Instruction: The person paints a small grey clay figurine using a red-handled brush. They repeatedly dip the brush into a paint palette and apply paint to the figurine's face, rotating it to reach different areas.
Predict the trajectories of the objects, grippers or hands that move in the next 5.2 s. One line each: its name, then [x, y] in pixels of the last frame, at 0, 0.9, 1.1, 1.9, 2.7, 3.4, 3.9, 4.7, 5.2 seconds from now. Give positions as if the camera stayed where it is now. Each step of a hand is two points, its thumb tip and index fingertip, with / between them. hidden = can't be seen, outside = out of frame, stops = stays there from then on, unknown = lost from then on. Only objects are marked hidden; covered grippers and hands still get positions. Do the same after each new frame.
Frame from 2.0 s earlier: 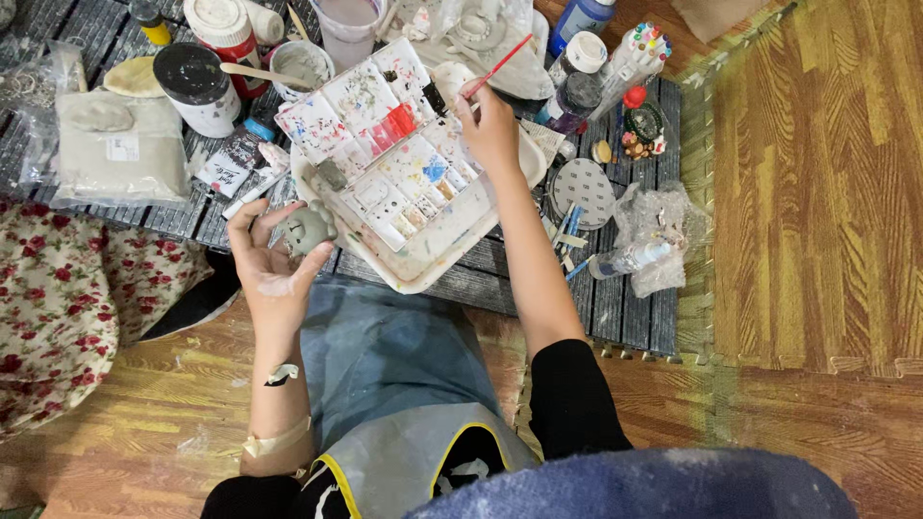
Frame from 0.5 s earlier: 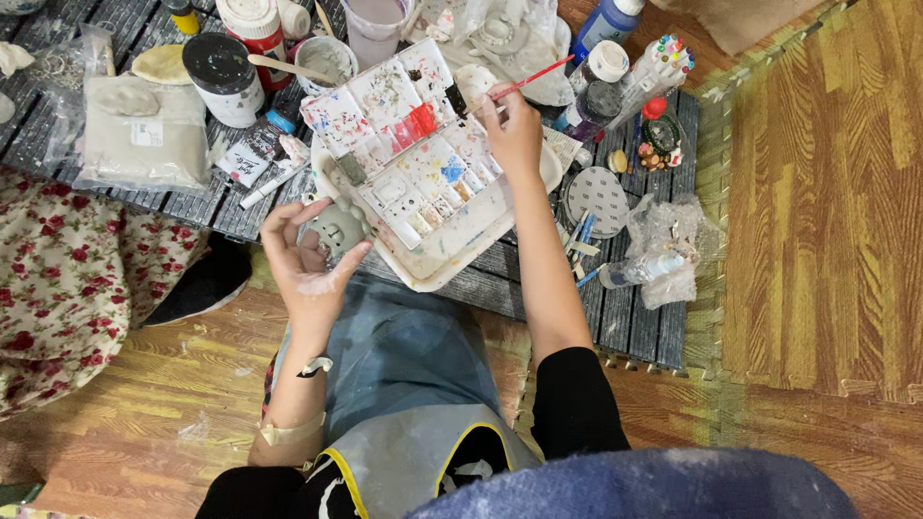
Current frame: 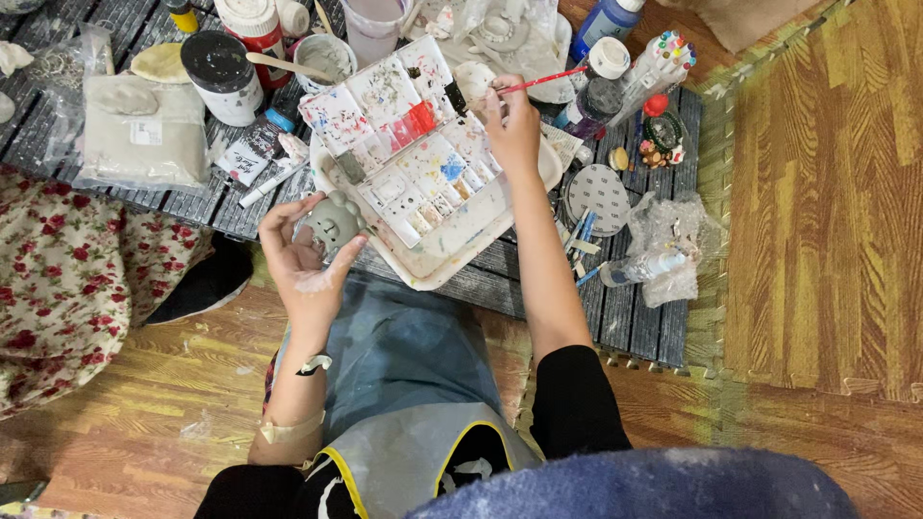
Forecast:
small grey clay figurine: [329, 228] [314, 222] [299, 217] [294, 217] [306, 223] [367, 247] [392, 264] [363, 275] [330, 268]
red-handled paintbrush: [531, 84] [524, 90] [520, 93] [521, 90] [557, 95] [516, 282] [540, 320] [609, 269] [545, 134]
left hand: [363, 241]/[298, 204] [346, 236]/[282, 206] [330, 232]/[262, 205] [328, 230]/[260, 209] [344, 237]/[273, 210] [409, 263]/[339, 255] [429, 287]/[368, 277] [409, 281]/[328, 288] [374, 269]/[294, 278]
right hand: [489, 91]/[496, 86] [486, 99]/[490, 95] [485, 101]/[490, 94] [484, 101]/[490, 97] [507, 88]/[504, 82] [437, 271]/[438, 262] [459, 302]/[459, 283] [528, 242]/[525, 241] [503, 137]/[508, 132]

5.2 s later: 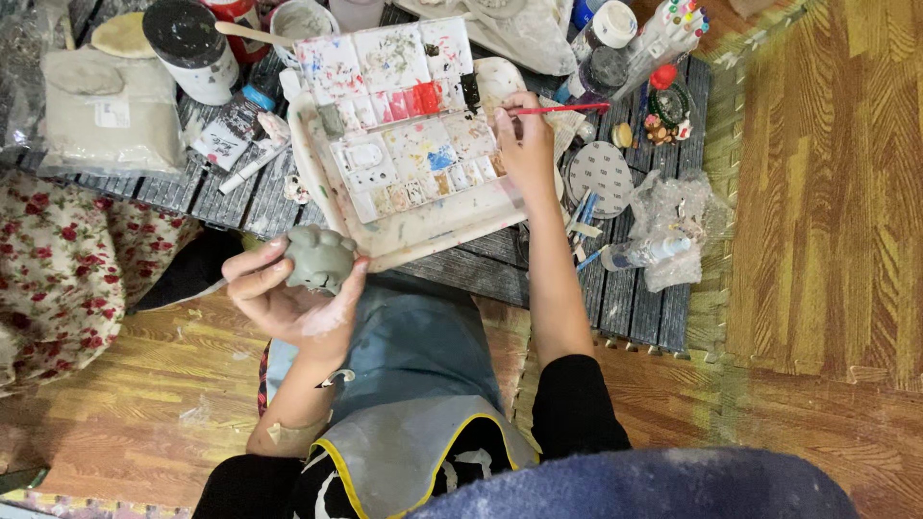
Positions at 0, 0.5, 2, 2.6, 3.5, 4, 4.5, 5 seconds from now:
small grey clay figurine: [319, 258] [319, 257] [319, 254] [320, 255] [322, 254] [321, 253] [332, 241] [352, 234]
red-handled paintbrush: [545, 110] [535, 122] [533, 133] [527, 138] [521, 156] [530, 126] [540, 129] [523, 248]
left hand: [366, 258]/[281, 269] [365, 260]/[281, 267] [364, 258]/[279, 262] [364, 256]/[279, 260] [365, 257]/[281, 258] [365, 257]/[281, 261] [377, 249]/[295, 249] [394, 242]/[319, 228]
right hand: [501, 113]/[506, 107] [493, 120]/[499, 114] [504, 115]/[507, 111] [498, 119]/[497, 118] [491, 138]/[495, 128] [499, 129]/[502, 118] [501, 127]/[504, 120] [466, 206]/[472, 204]

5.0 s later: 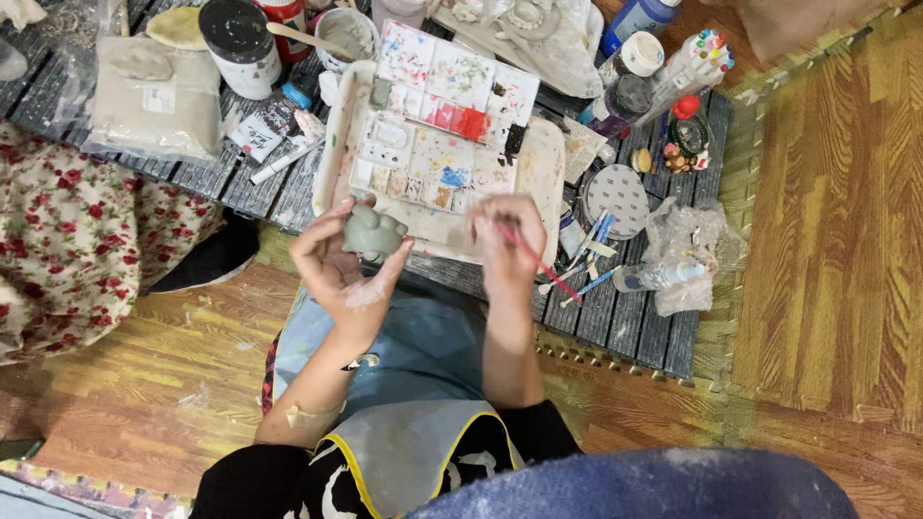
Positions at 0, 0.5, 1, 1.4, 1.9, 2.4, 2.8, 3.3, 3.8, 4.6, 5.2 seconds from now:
small grey clay figurine: [372, 234] [394, 255] [399, 258] [402, 260] stops
red-handled paintbrush: [537, 261] [525, 314] [532, 313] stops
left hand: [411, 245]/[341, 225] [431, 258]/[366, 256] [433, 270]/[374, 263] [434, 272]/[380, 261] [434, 276]/[380, 264] [439, 279]/[381, 266] [438, 283]/[382, 269] [439, 280]/[385, 267] [435, 277]/[385, 266] [442, 273]/[385, 265] [442, 272]/[385, 264]
right hand: [484, 215]/[490, 214] [464, 297]/[456, 282] [466, 296]/[456, 284] stops

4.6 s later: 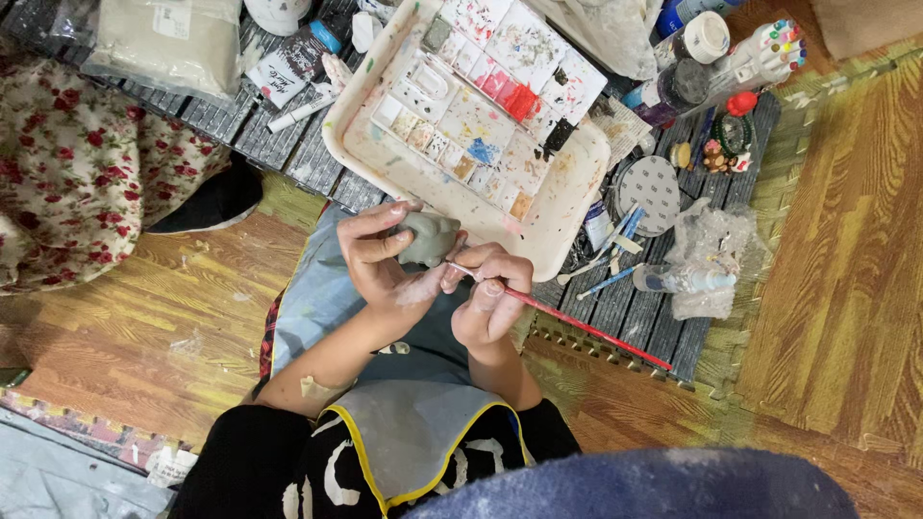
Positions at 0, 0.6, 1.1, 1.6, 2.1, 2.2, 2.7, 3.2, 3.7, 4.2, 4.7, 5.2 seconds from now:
small grey clay figurine: [428, 238] [428, 238] [430, 239] [430, 238] [430, 238] [430, 239] [431, 239] [446, 211] [416, 194] [410, 202] [442, 236] [447, 222]
red-handled paintbrush: [557, 314] [557, 311] [561, 312] [560, 312] [560, 313] [561, 313] [561, 312] [600, 276] [586, 259] [583, 251] [596, 289] [572, 260]
left hand: [461, 252]/[405, 238] [461, 251]/[405, 237] [459, 257]/[407, 237] [461, 261]/[407, 238] [461, 260]/[408, 236] [460, 265]/[407, 237] [463, 251]/[407, 236] [458, 251]/[433, 176] [386, 206]/[418, 163] [372, 210]/[423, 165] [434, 277]/[444, 191] [460, 257]/[441, 191]
right hand: [490, 284]/[482, 270] [491, 283]/[482, 268] [493, 285]/[483, 272] [495, 287]/[484, 274] [494, 285]/[484, 273] [492, 286]/[483, 273] [499, 287]/[488, 271] [582, 236]/[581, 225] [554, 220]/[556, 210] [546, 217]/[546, 213] [534, 277]/[523, 259] [546, 260]/[521, 257]

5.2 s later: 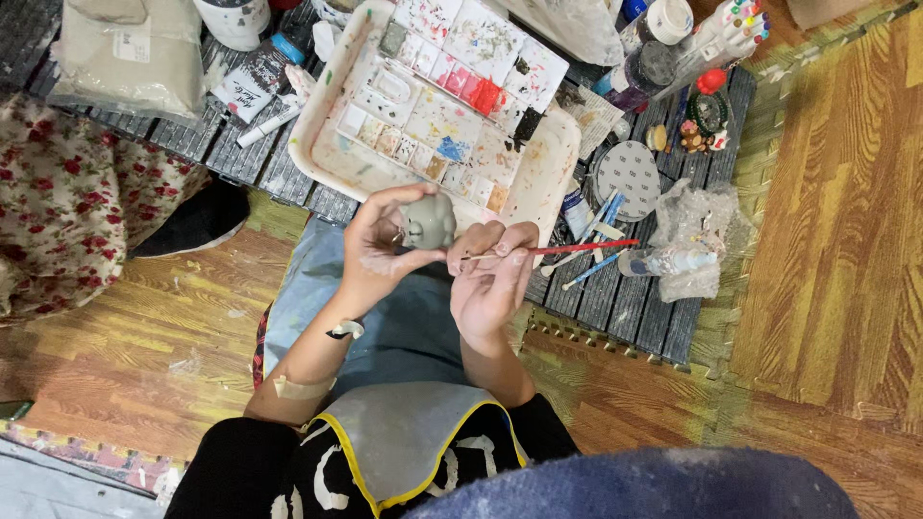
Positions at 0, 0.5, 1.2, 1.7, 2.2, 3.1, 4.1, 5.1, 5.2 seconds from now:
small grey clay figurine: [427, 222] [412, 239] [413, 249] [414, 247] [415, 248] [416, 244] [382, 187] [358, 189] [364, 195]
red-handled paintbrush: [551, 251] [545, 311] [546, 314] [547, 308] [548, 312] [544, 316] [584, 233] [572, 218] [572, 218]
left hand: [443, 257]/[419, 192] [442, 257]/[393, 227] [446, 268]/[391, 242] [448, 268]/[393, 240] [448, 269]/[393, 242] [447, 263]/[395, 237] [414, 220]/[370, 166] [372, 219]/[333, 153] [375, 228]/[336, 155]
right hand: [525, 252]/[502, 251] [479, 289]/[475, 271] [474, 291]/[473, 274] [479, 290]/[476, 273] [475, 291]/[473, 274] [473, 293]/[473, 276] [549, 209]/[542, 203] [528, 199]/[523, 195] [528, 199]/[523, 195]

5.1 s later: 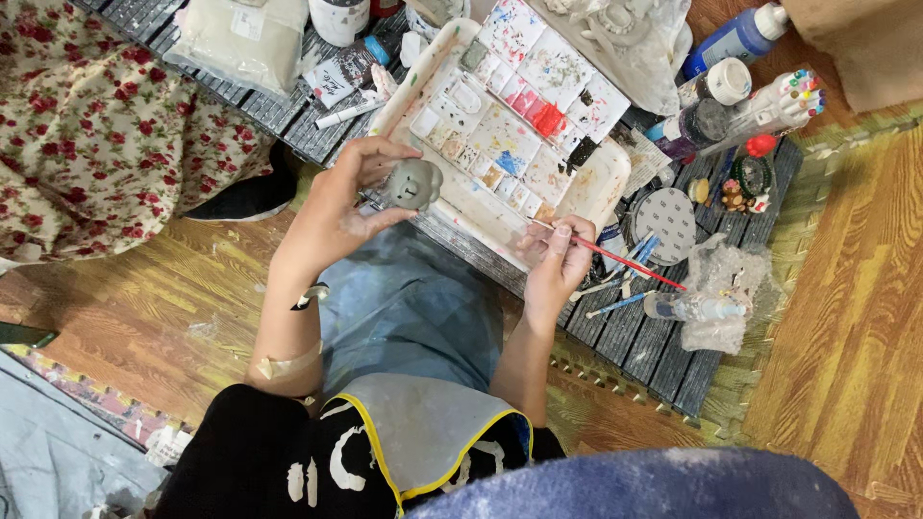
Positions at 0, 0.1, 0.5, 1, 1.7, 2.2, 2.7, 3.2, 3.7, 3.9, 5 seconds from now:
small grey clay figurine: [412, 186] [418, 193] [424, 196] [423, 194] [400, 194] [415, 190] [423, 185] [410, 166] [393, 157] [360, 140] [331, 91]
red-handled paintbrush: [604, 252] [604, 252] [605, 253] [605, 254] [630, 246] [640, 258] [612, 259] [581, 255] [566, 232] [578, 216] outside
left hand: [419, 216]/[398, 149] [421, 225]/[401, 151] [428, 236]/[401, 158] [425, 232]/[414, 164] [400, 228]/[410, 167] [426, 223]/[411, 167] [431, 211]/[411, 169] [414, 193]/[401, 149] [403, 187]/[376, 138] [381, 168]/[342, 118] [354, 121]/[310, 77]
right hand: [565, 227]/[560, 222] [564, 227]/[559, 223] [566, 227]/[561, 223] [560, 226]/[556, 223] [590, 216]/[586, 212] [598, 203]/[604, 202] [591, 215]/[581, 214] [574, 218]/[557, 207] [558, 220]/[562, 217] [555, 189]/[561, 185] outside

